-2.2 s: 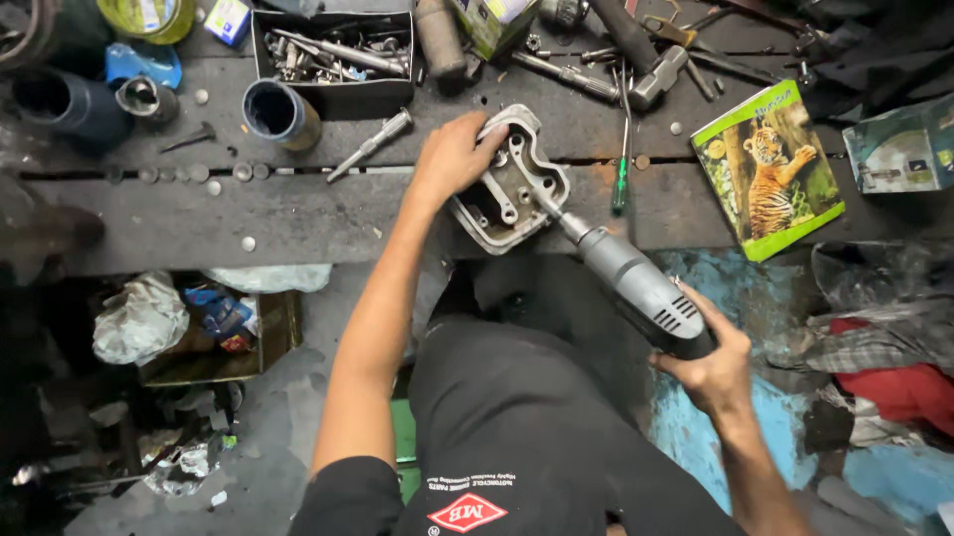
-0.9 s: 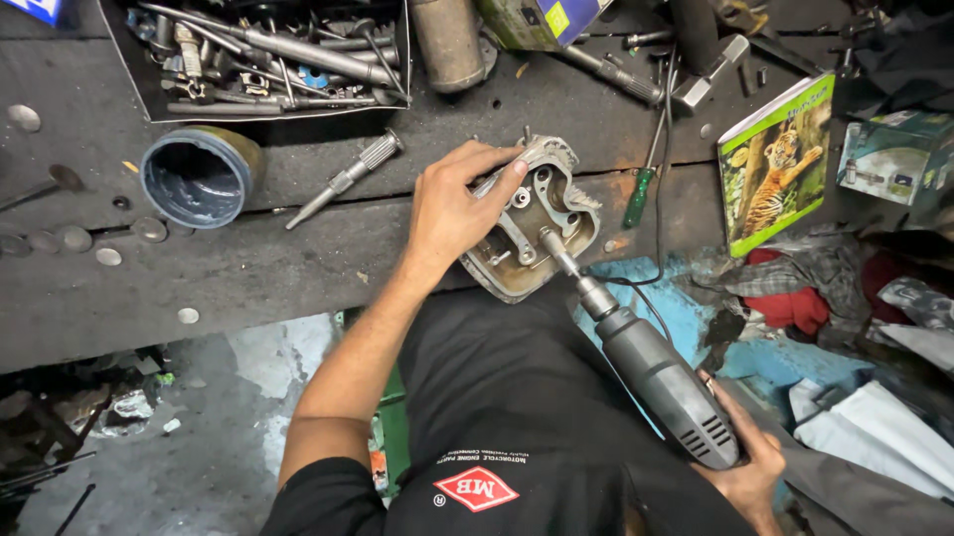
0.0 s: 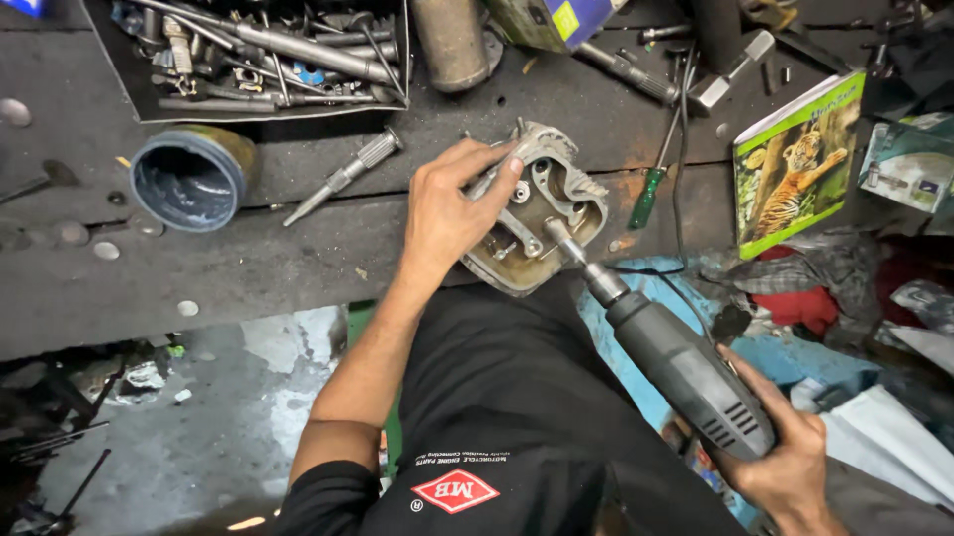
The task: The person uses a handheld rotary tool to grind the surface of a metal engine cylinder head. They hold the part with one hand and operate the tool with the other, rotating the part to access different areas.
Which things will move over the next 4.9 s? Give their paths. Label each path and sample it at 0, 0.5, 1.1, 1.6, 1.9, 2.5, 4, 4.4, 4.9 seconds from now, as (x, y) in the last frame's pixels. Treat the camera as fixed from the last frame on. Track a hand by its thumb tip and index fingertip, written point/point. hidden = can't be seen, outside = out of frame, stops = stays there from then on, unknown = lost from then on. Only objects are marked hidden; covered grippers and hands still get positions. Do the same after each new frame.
metal engine cylinder head: (532, 210) (533, 208) (530, 178) (502, 164) (510, 182) (524, 202) (532, 230) stops
grey electric drill: (683, 369) (690, 312) (776, 291) (728, 259) (679, 240) (608, 148) (655, 303) (698, 230) (823, 11)
left hand: (516, 165)/(508, 144) (507, 169)/(500, 150) (579, 193)/(554, 179) (436, 190)/(413, 156) (485, 255)/(423, 176) (497, 264)/(452, 197) (612, 186)/(630, 204) (741, 80)/(720, 100) (580, 168)/(581, 127)
right hand: (701, 428)/(729, 352) (685, 364)/(716, 311) (732, 336)/(741, 310) (722, 310)/(731, 273) (704, 291)/(710, 227) (770, 134)/(680, 47) (647, 339)/(681, 301) (666, 284)/(740, 226) (712, 47)/outside

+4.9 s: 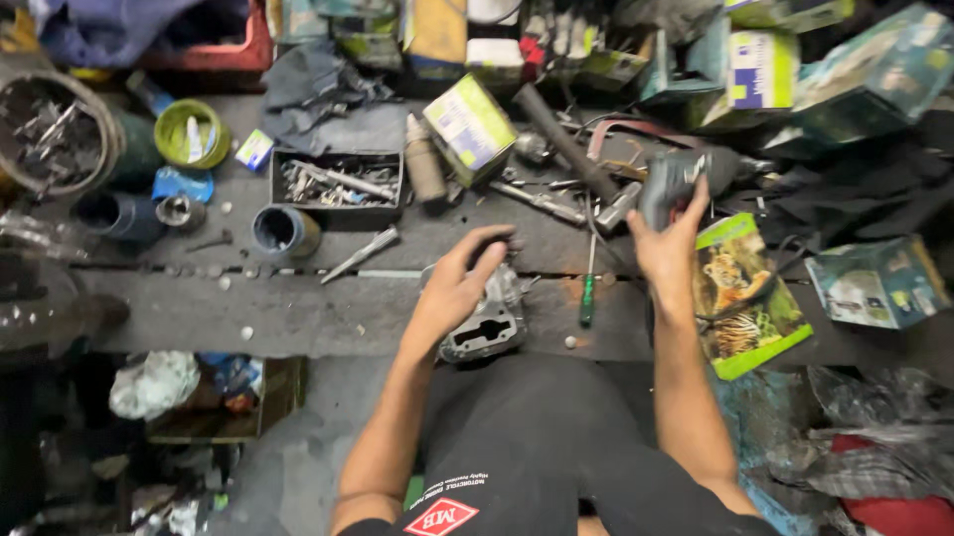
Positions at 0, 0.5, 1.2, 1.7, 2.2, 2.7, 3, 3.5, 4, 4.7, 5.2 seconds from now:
metal engine cylinder head: (481, 313) (481, 313) (557, 273) (606, 306) (544, 241) (498, 298) (491, 297) (499, 303) (520, 308) (518, 304) (512, 302)
grey electric drill: (683, 182) (662, 158) (662, 158) (662, 158) (662, 158) (662, 158) (662, 158) (662, 158) (662, 158) (690, 179) (682, 174)
left hand: (498, 251)/(506, 234) (428, 277)/(428, 263) (522, 232)/(494, 221) (557, 279)/(516, 268) (510, 248)/(501, 241) (467, 311)/(472, 311) (408, 258)/(402, 256) (480, 257)/(477, 247) (529, 264)/(526, 252) (531, 261)/(526, 247) (516, 255)/(511, 246)
right hand: (631, 214)/(706, 170) (559, 269)/(559, 233) (634, 336)/(649, 262) (705, 409)/(751, 331) (613, 310)/(626, 249) (560, 354)/(556, 328) (619, 286)/(620, 271) (541, 321)/(557, 296) (606, 244)/(644, 217) (646, 254)/(676, 226) (592, 261)/(603, 252)

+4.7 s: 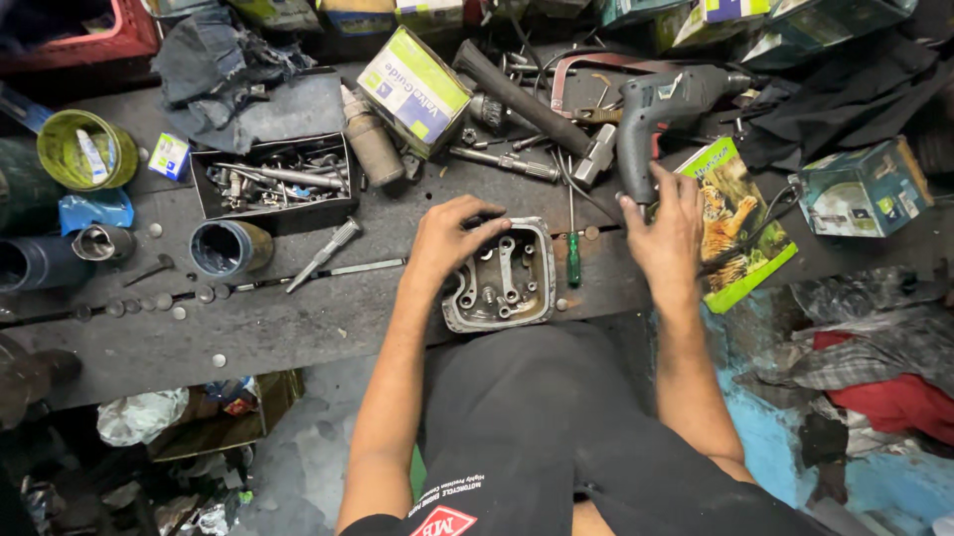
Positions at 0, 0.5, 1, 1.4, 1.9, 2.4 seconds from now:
green-handled screwdriver: (572, 235) (572, 241) (620, 229) (728, 253) (656, 273) (588, 258)
blue-grey rag: (221, 67) (221, 67) (221, 67) (221, 67) outside (299, 266)
left hand: (505, 225)/(498, 210) (488, 222)/(481, 212) (472, 203)/(468, 195) (288, 118)/(281, 120) outside/(37, 18) (283, 253)/(259, 238)
right hand: (625, 197)/(653, 163) (569, 213)/(578, 201) (641, 272)/(652, 233) (801, 215)/(759, 203) (674, 229)/(666, 236) (570, 262)/(569, 253)

